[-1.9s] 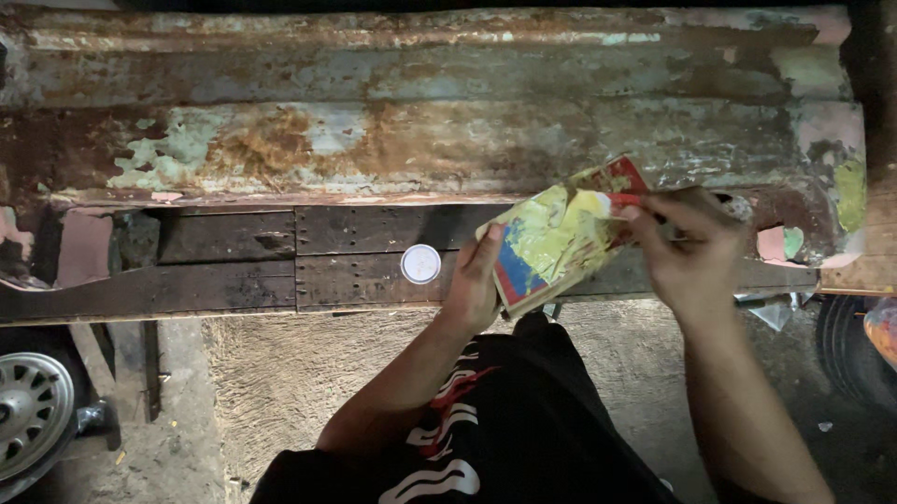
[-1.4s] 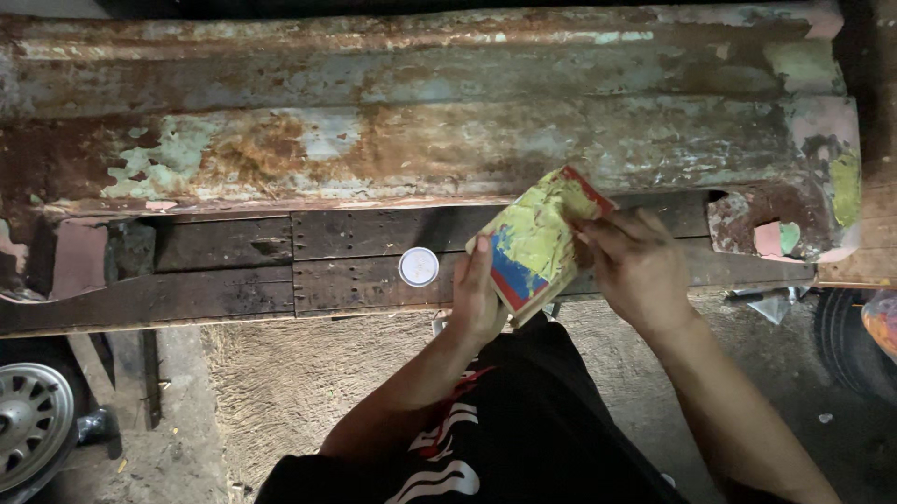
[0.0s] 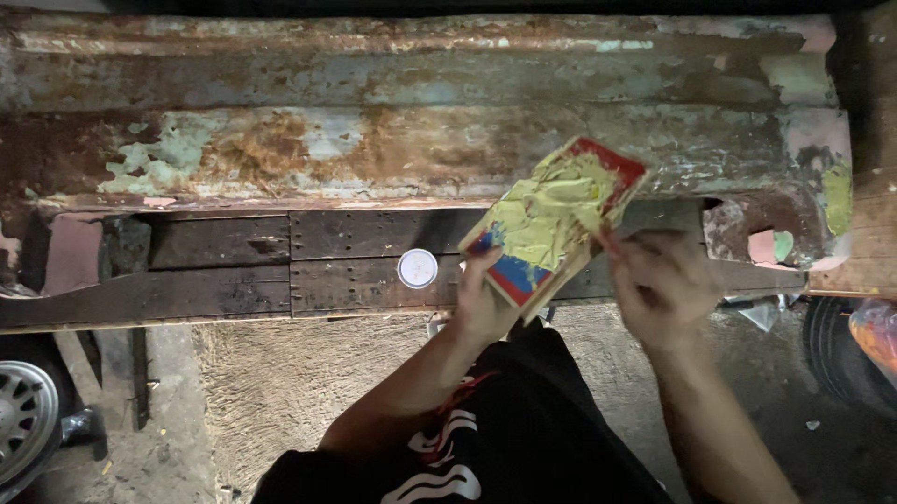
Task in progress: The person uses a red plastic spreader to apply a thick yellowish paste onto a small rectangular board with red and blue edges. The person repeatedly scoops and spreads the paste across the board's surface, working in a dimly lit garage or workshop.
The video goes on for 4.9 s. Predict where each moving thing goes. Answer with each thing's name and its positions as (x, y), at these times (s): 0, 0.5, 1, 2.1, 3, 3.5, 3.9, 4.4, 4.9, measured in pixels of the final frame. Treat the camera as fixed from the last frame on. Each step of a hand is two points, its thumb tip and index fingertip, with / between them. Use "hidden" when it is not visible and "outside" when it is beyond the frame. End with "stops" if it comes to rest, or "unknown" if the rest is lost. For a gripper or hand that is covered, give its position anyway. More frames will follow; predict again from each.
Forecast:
red and blue mixing board with yellow paste: (552, 225) (548, 209) (553, 205) (537, 201) (539, 216) (551, 228) (559, 224) (559, 234) (551, 229)
red plastic spreader: (600, 232) (582, 228) (633, 197) (578, 232) (563, 227) (579, 202) (552, 235) (621, 198) (645, 182)
left hand: (496, 249)/(525, 219) (479, 225)/(526, 199) (494, 232)/(534, 203) (476, 214)/(519, 192) (485, 233)/(521, 209) (494, 239)/(536, 224) (496, 235)/(544, 222) (498, 247)/(534, 231) (504, 280)/(521, 245)
right hand: (614, 247)/(621, 248) (600, 249)/(608, 249) (639, 224)/(659, 203) (588, 242)/(587, 243) (608, 260)/(554, 238) (604, 215)/(604, 192) (571, 244)/(564, 235) (642, 211)/(646, 197) (666, 187)/(671, 181)

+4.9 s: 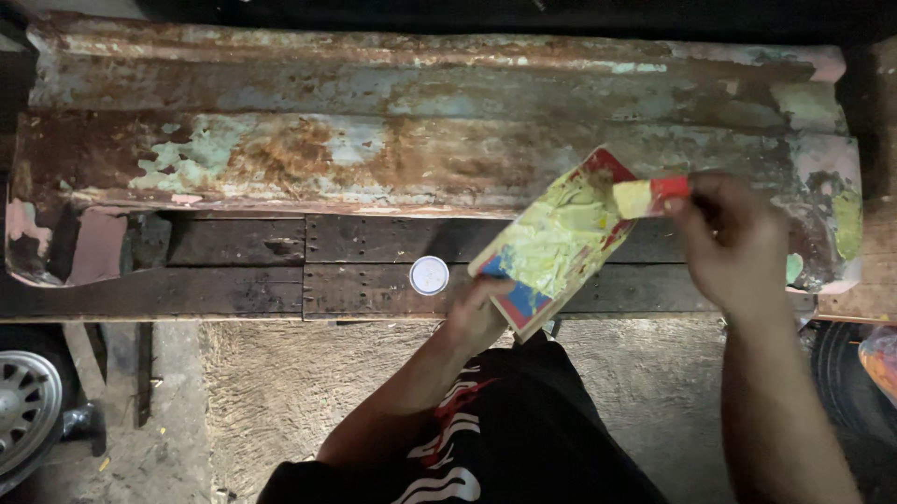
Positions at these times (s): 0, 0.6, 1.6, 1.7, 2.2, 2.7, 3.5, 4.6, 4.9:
red and blue mixing board with yellow paste: (555, 239) (549, 225) (563, 224) (563, 222) (552, 198) (539, 189) (547, 213) (572, 163) (572, 159)
red plastic spreader: (650, 196) (568, 251) (569, 254) (570, 257) (575, 264) (683, 214) (610, 228) (622, 177) (616, 182)
left hand: (507, 287)/(525, 253) (474, 239)/(524, 220) (478, 221)/(528, 207) (474, 218)/(526, 203) (456, 202)/(518, 186) (433, 198)/(505, 179) (468, 229)/(492, 213) (516, 200)/(528, 176) (521, 197)/(531, 176)
right hand: (670, 202)/(676, 196) (583, 264)/(579, 255) (580, 269)/(573, 266) (584, 273)/(575, 271) (586, 280)/(580, 277) (695, 240)/(700, 221) (632, 225)/(624, 208) (642, 168)/(627, 162) (636, 170)/(619, 162)

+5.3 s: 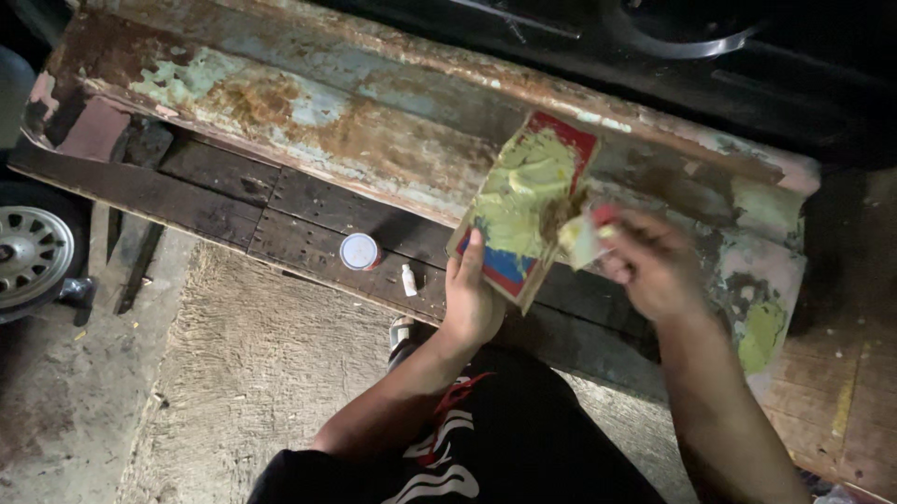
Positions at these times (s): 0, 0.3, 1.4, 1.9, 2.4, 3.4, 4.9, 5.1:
red and blue mixing board with yellow paste: (526, 207) (544, 210) (532, 214) (528, 234) (526, 242) (528, 282) (541, 246) (536, 245)
red plastic spreader: (589, 235) (637, 170) (579, 177) (596, 178) (585, 195) (554, 224) (545, 267) (533, 282)
left hand: (473, 235)/(488, 216) (482, 250)/(498, 227) (476, 263)/(501, 240) (468, 260)/(491, 227) (461, 258)/(500, 230) (478, 247)/(512, 245) (489, 244)/(515, 228) (484, 245)/(512, 227)
right hand: (612, 229)/(601, 212) (662, 175)/(665, 154) (592, 188)/(590, 178) (618, 178)/(620, 164) (600, 188)/(593, 179) (565, 219)/(567, 209) (568, 279)/(572, 270) (541, 295)/(546, 283)

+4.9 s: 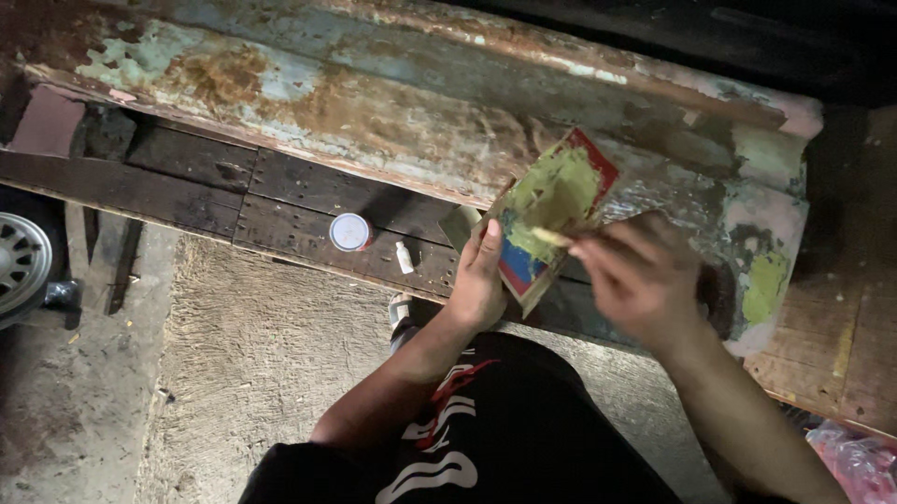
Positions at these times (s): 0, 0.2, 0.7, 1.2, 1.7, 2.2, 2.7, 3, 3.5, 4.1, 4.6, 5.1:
red and blue mixing board with yellow paste: (547, 216) (541, 214) (550, 212) (551, 225) (534, 219) (562, 232) (560, 223) (556, 225) (554, 231) (552, 255) (548, 271) (545, 274)
red plastic spreader: (555, 238) (543, 255) (580, 208) (608, 182) (556, 225) (640, 179) (593, 213) (601, 194) (563, 224) (576, 220) (562, 239) (553, 253)
left hand: (492, 218)/(518, 198) (487, 220)/(515, 197) (493, 227)/(519, 211) (491, 232)/(516, 218) (481, 233)/(511, 215) (480, 256)/(522, 218) (469, 240)/(504, 217) (474, 248)/(509, 219) (481, 240)/(515, 216) (497, 242)/(529, 230) (502, 240)/(533, 235) (503, 225)/(531, 231)
right hand: (580, 248)/(584, 239) (553, 267)/(557, 255) (596, 206)/(599, 197) (618, 181)/(614, 174) (575, 233)/(577, 217) (659, 173)/(659, 159) (613, 206)/(613, 190) (617, 188)/(615, 173) (586, 216)/(587, 205) (595, 208)/(595, 193) (581, 230)/(580, 214) (574, 239)/(570, 228)

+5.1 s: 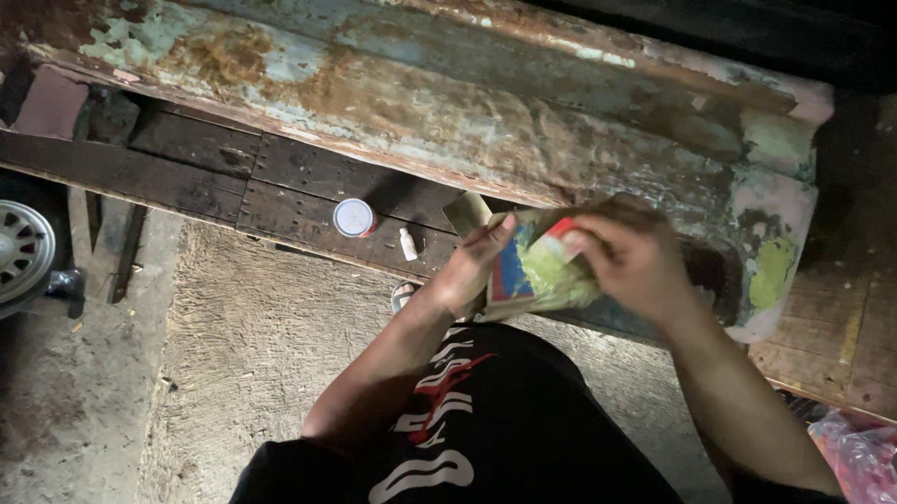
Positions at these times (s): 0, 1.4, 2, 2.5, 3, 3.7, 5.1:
red and blue mixing board with yellow paste: (547, 266) (543, 290) (536, 213) (528, 218) (508, 219) (487, 260) (514, 292)
red plastic spreader: (555, 244) (523, 272) (602, 186) (558, 190) (592, 180) (586, 225) (548, 246)
left hand: (504, 217)/(533, 224) (496, 199)/(528, 236) (480, 249)/(498, 207) (456, 269)/(489, 205) (419, 261)/(485, 210) (404, 262)/(480, 233) (500, 233)/(558, 264)
right hand: (576, 230)/(572, 219) (540, 263)/(530, 258) (622, 181)/(631, 165) (580, 194)/(578, 186) (616, 185)/(629, 166) (601, 224)/(605, 214) (563, 256)/(567, 235)

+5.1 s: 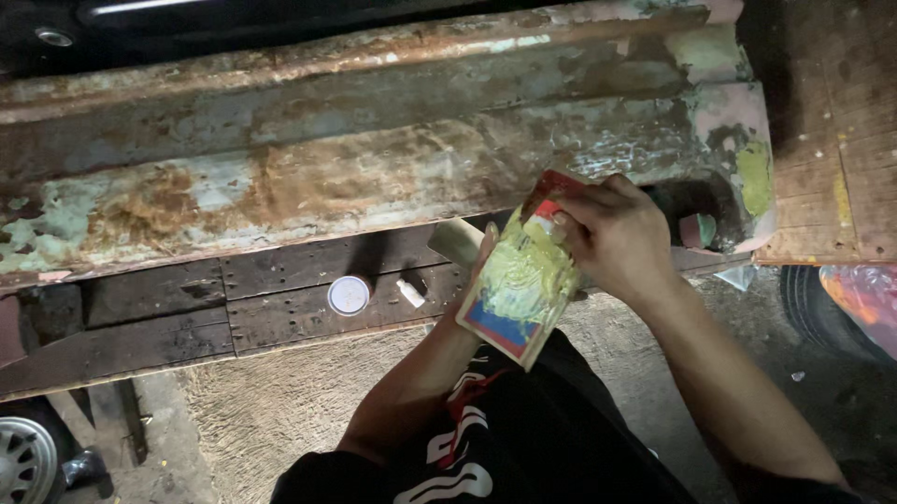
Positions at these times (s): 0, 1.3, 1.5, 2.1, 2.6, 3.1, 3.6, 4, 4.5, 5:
red and blue mixing board with yellow paste: (526, 272) (509, 257) (510, 262) (500, 257) (499, 255) (488, 247) (486, 242) (458, 233) stops
red plastic spreader: (544, 218) (534, 223) (546, 191) (538, 200) (513, 226) (505, 229) (495, 232) (470, 219) stops
left hand: (489, 223)/(555, 229) (469, 224)/(525, 214) (477, 223)/(528, 214) (466, 219)/(516, 213) (464, 206)/(512, 200) (453, 204)/(507, 196) (451, 201)/(501, 195) (415, 192)/(460, 176) (404, 194)/(457, 170) (413, 196)/(463, 175)
right hand: (562, 222)/(557, 201) (552, 215)/(551, 198) (565, 191)/(560, 175) (560, 194)/(560, 177) (525, 225)/(524, 207) (534, 234)/(530, 220) (531, 249)/(507, 231) (515, 244)/(517, 193) (495, 244)/(532, 179) (496, 250)/(538, 186)

